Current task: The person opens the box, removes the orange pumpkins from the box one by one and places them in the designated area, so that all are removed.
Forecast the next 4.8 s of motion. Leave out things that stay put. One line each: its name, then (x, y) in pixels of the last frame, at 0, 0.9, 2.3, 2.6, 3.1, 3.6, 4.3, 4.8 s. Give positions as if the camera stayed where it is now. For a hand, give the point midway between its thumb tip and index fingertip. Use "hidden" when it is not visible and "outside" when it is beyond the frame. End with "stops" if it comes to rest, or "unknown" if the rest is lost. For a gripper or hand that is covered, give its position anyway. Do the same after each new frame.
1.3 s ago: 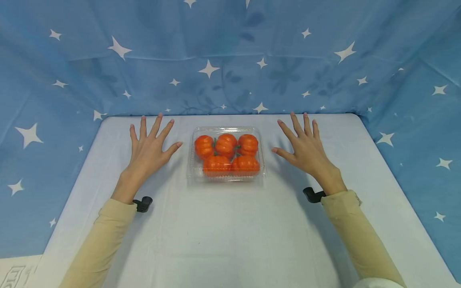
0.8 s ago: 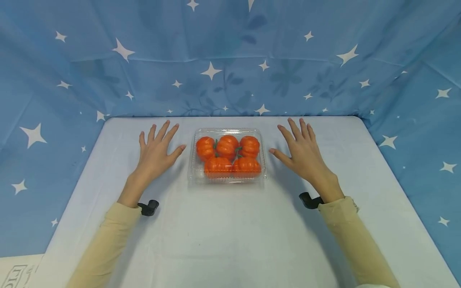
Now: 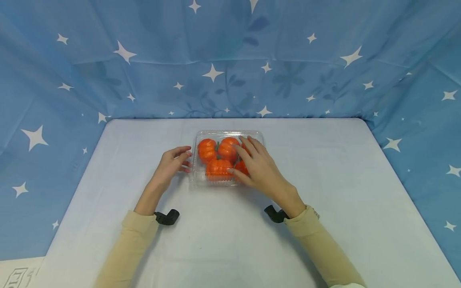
right hand: (236, 159) (206, 172) (205, 172) (204, 174) (220, 175) (237, 174) (258, 168) (257, 171)

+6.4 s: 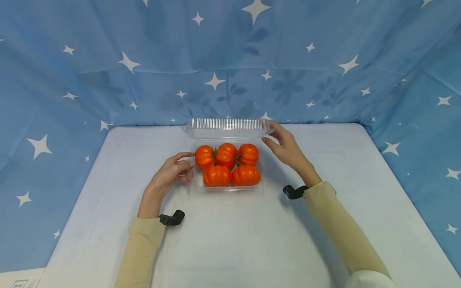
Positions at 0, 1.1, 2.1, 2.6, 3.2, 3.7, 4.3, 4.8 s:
clear plastic clamshell box: (228, 158) (228, 161) (227, 175) stops
right hand: (265, 131) (262, 120) (259, 135) (258, 141) (262, 144) (266, 150) (261, 164) (254, 173)

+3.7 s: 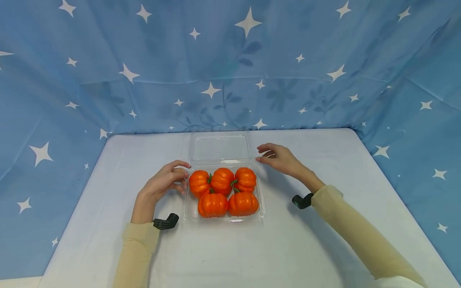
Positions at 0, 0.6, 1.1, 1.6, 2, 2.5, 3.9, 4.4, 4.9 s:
small orange pumpkin: (245, 179) (245, 179) (245, 179) (245, 179) (245, 180) (245, 180) (252, 177) (255, 179) (256, 176)
right hand: (261, 155) (256, 168) (249, 176) (246, 180) (246, 180) (247, 182) (255, 177) (260, 178) (263, 176)

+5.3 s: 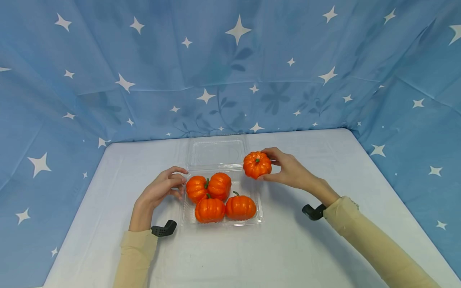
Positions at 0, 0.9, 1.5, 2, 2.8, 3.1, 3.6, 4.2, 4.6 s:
small orange pumpkin: (257, 165) (268, 157) stops
right hand: (264, 166) (277, 157) (278, 155) (276, 154) (276, 152) (280, 150) (271, 157) (253, 178) (245, 190)

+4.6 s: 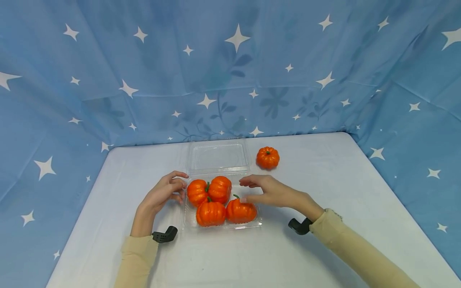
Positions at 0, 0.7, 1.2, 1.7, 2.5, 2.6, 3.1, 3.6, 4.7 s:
small orange pumpkin: (241, 211) (241, 211) (239, 211) (237, 210) (240, 202) (241, 201) (246, 184) (260, 172) (290, 154)
right hand: (245, 192) (240, 206) (239, 209) (238, 211) (244, 201) (245, 201) (252, 185) (266, 173) (297, 155)

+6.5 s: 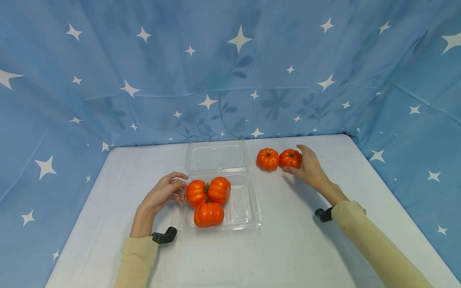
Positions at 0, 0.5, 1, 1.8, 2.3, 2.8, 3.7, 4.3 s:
small orange pumpkin: (220, 190) (220, 190) (220, 190) (220, 190) (220, 190) (219, 189) (228, 194) (230, 194)
right hand: (296, 157) (287, 155) (269, 159) (236, 177) (223, 184) (220, 187) (231, 190) (234, 193)

